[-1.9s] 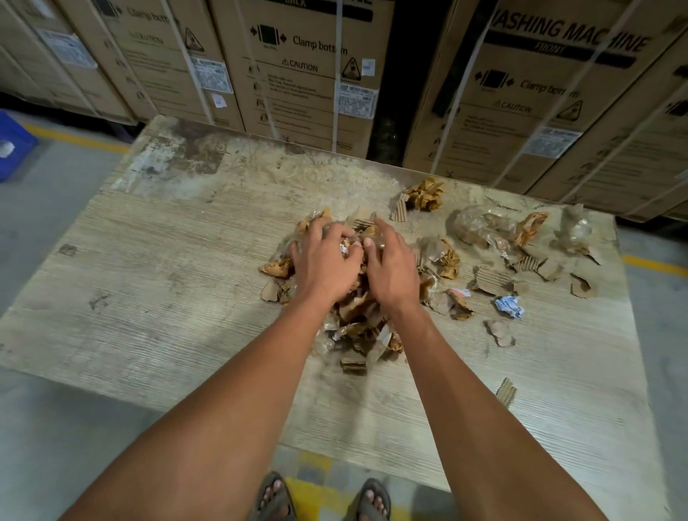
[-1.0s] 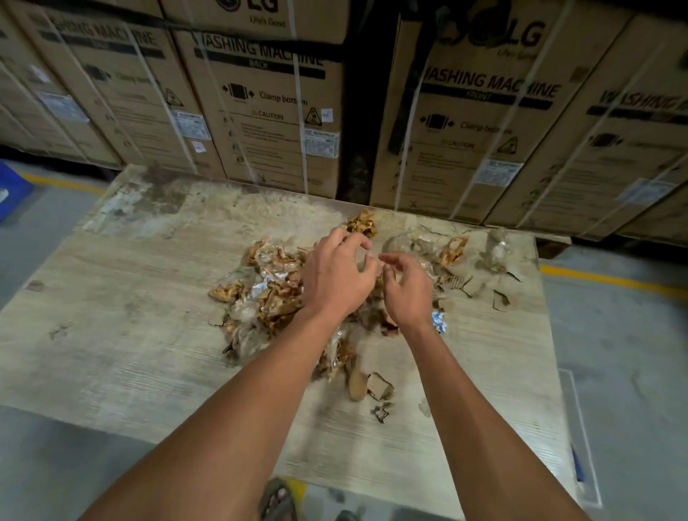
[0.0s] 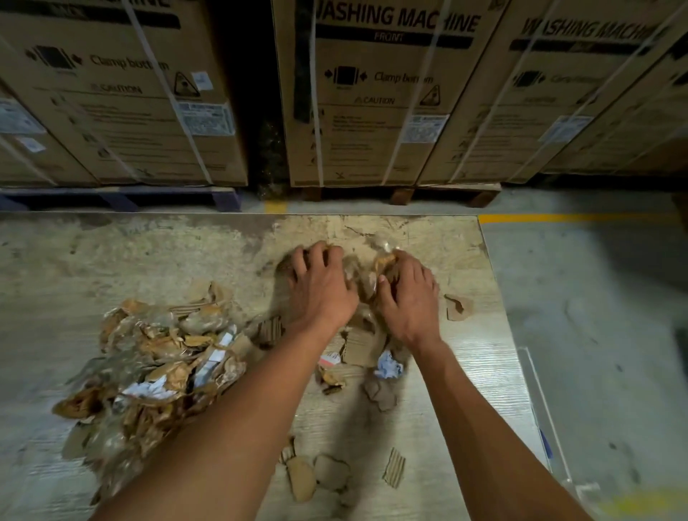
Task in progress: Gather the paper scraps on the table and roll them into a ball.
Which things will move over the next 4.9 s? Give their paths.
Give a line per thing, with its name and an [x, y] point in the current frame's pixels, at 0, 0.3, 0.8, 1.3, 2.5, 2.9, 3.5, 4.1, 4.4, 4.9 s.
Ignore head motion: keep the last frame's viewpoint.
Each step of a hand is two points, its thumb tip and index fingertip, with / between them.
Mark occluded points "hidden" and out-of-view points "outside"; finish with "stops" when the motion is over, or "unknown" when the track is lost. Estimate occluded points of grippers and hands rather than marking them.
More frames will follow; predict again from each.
wad of brown paper scraps: [365, 301] [372, 326] [367, 321] [360, 335] [389, 334] [387, 332] [383, 342] [363, 339] [357, 340] [377, 367]
left hand: [352, 280]/[340, 250] [353, 268]/[325, 232] [379, 307]/[349, 272] [374, 326]/[360, 298] [355, 317]/[388, 326] [335, 327]/[351, 299] [368, 328]/[373, 321] [392, 338]/[372, 326] [379, 352]/[364, 330] [401, 376]/[386, 350]
right hand: [385, 276]/[394, 255] [441, 278]/[446, 261] [400, 305]/[395, 282] [423, 318]/[411, 297] [379, 317]/[395, 313] [391, 308]/[396, 314] [403, 310]/[395, 326] [408, 332]/[380, 307] [455, 404]/[449, 371] [409, 386]/[405, 349]

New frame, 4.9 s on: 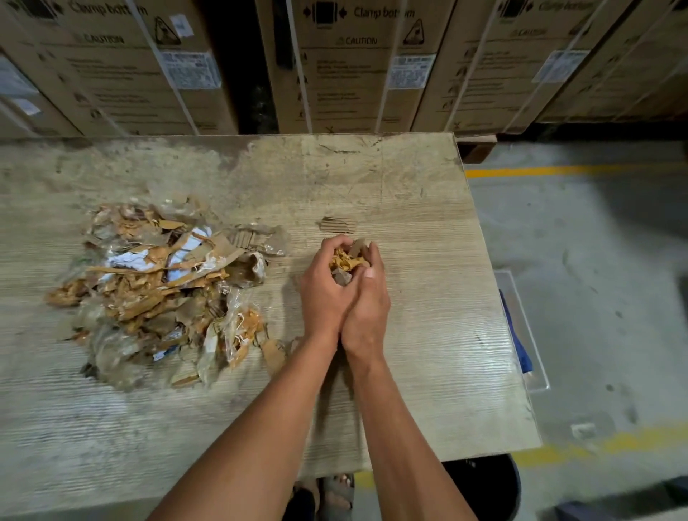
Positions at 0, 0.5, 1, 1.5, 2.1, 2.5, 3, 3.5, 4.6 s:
pile of paper and cardboard scraps: [163, 292] [163, 292] [163, 292] [167, 286] [194, 286] [186, 288] [185, 292] [175, 298] [159, 266]
wad of brown paper scraps: [347, 266] [325, 257] [178, 207] [129, 233] hidden hidden hidden hidden hidden
left hand: [365, 262]/[352, 241] [334, 229]/[341, 242] [109, 152]/[176, 182] [100, 203]/[147, 206] [154, 231]/[152, 204] [148, 216]/[143, 189] [147, 225]/[134, 188] [116, 200]/[125, 187] [328, 246]/[339, 211]
right hand: [371, 267]/[372, 245] [340, 230]/[329, 244] [185, 169]/[172, 190] [148, 204]/[139, 208] [166, 222]/[180, 195] [157, 207]/[165, 179] [182, 198]/[177, 198] [185, 198]/[181, 195] [340, 315]/[367, 301]

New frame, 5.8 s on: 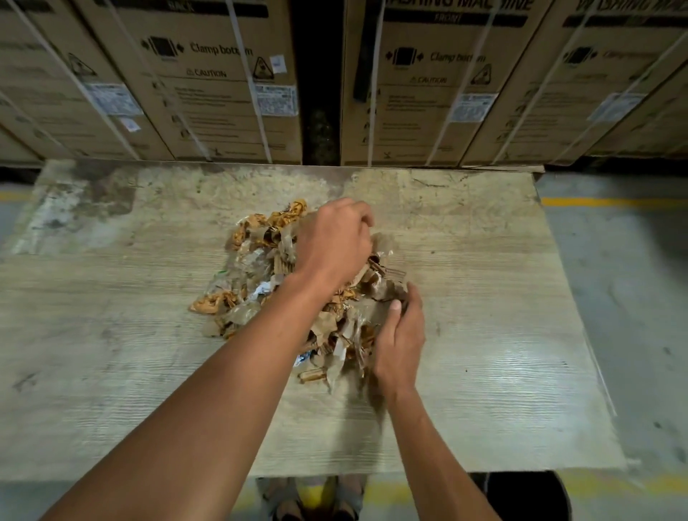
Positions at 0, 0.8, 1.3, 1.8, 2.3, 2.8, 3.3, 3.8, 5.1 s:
pile of paper and cardboard scraps: [306, 288] [296, 294] [299, 296] [295, 294] [294, 289] [288, 292] [275, 299] [272, 311] [249, 317]
wad of brown paper scraps: hidden hidden hidden hidden hidden hidden hidden [295, 269] [285, 258]
left hand: [357, 217]/[370, 215] [308, 251]/[318, 238] [304, 255]/[316, 243] [302, 258]/[314, 247] [303, 260]/[313, 250] [306, 256]/[318, 242] [278, 241]/[290, 207] [272, 246]/[281, 236] [289, 262]/[271, 245]
right hand: [399, 303]/[409, 285] [345, 279]/[367, 262] [390, 266]/[409, 254] [365, 192]/[360, 201] [309, 189]/[315, 199] [349, 193]/[347, 201] [355, 229]/[355, 219] [315, 245]/[312, 227] [333, 246]/[314, 233]

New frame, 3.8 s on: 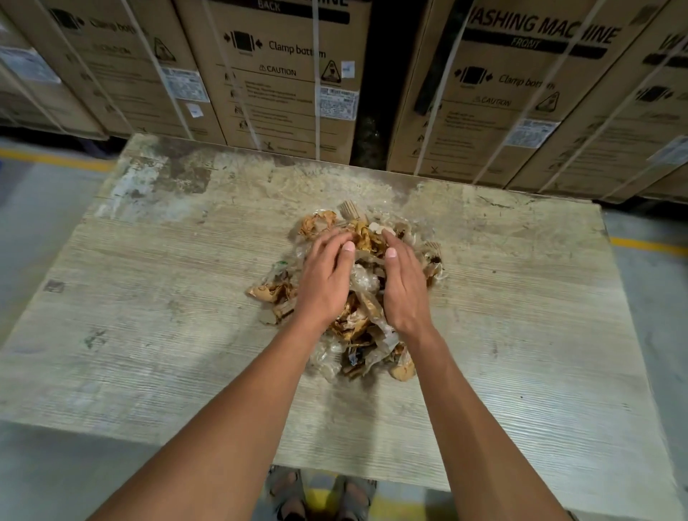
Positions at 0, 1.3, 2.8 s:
wad of brown paper scraps: [365, 269] [359, 256] [364, 235]
left hand: [350, 243]/[354, 235] [360, 261]/[347, 241] [370, 219]/[360, 221]
right hand: [394, 247]/[386, 229] [413, 251]/[389, 236] [360, 227]/[378, 220]

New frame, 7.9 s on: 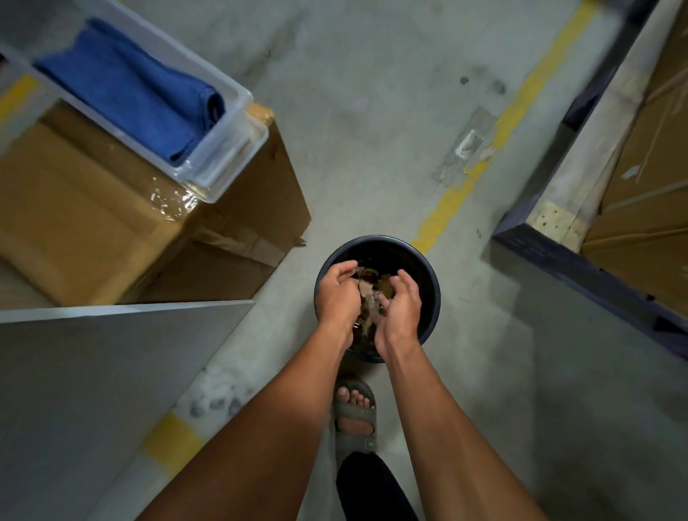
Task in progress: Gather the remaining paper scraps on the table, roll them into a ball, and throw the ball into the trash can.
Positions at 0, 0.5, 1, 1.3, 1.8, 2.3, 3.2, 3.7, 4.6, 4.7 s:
wad of brown paper scraps: [370, 301] [356, 314] stops
left hand: [352, 286]/[361, 264] [294, 127]/[313, 83] unknown

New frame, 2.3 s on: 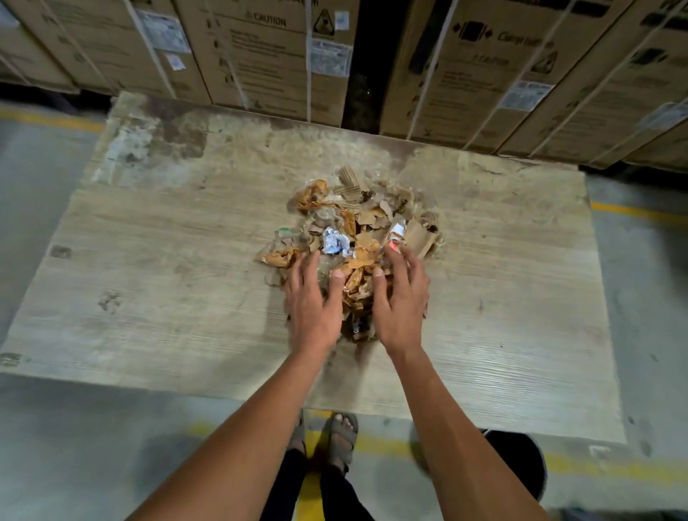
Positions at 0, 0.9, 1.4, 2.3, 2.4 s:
pile of paper and cardboard scraps: [355, 249] [373, 223] stops
wad of brown paper scraps: [357, 274] [359, 274] [353, 263] [363, 249] [362, 250]
left hand: [338, 267]/[316, 250] [361, 277]/[349, 251] [348, 259]/[342, 234] [376, 240]/[368, 226] [378, 236]/[369, 228]
right hand: [382, 269]/[387, 249] [387, 270]/[380, 253] [410, 263]/[410, 246] [391, 235]/[369, 244] [384, 235]/[366, 238]

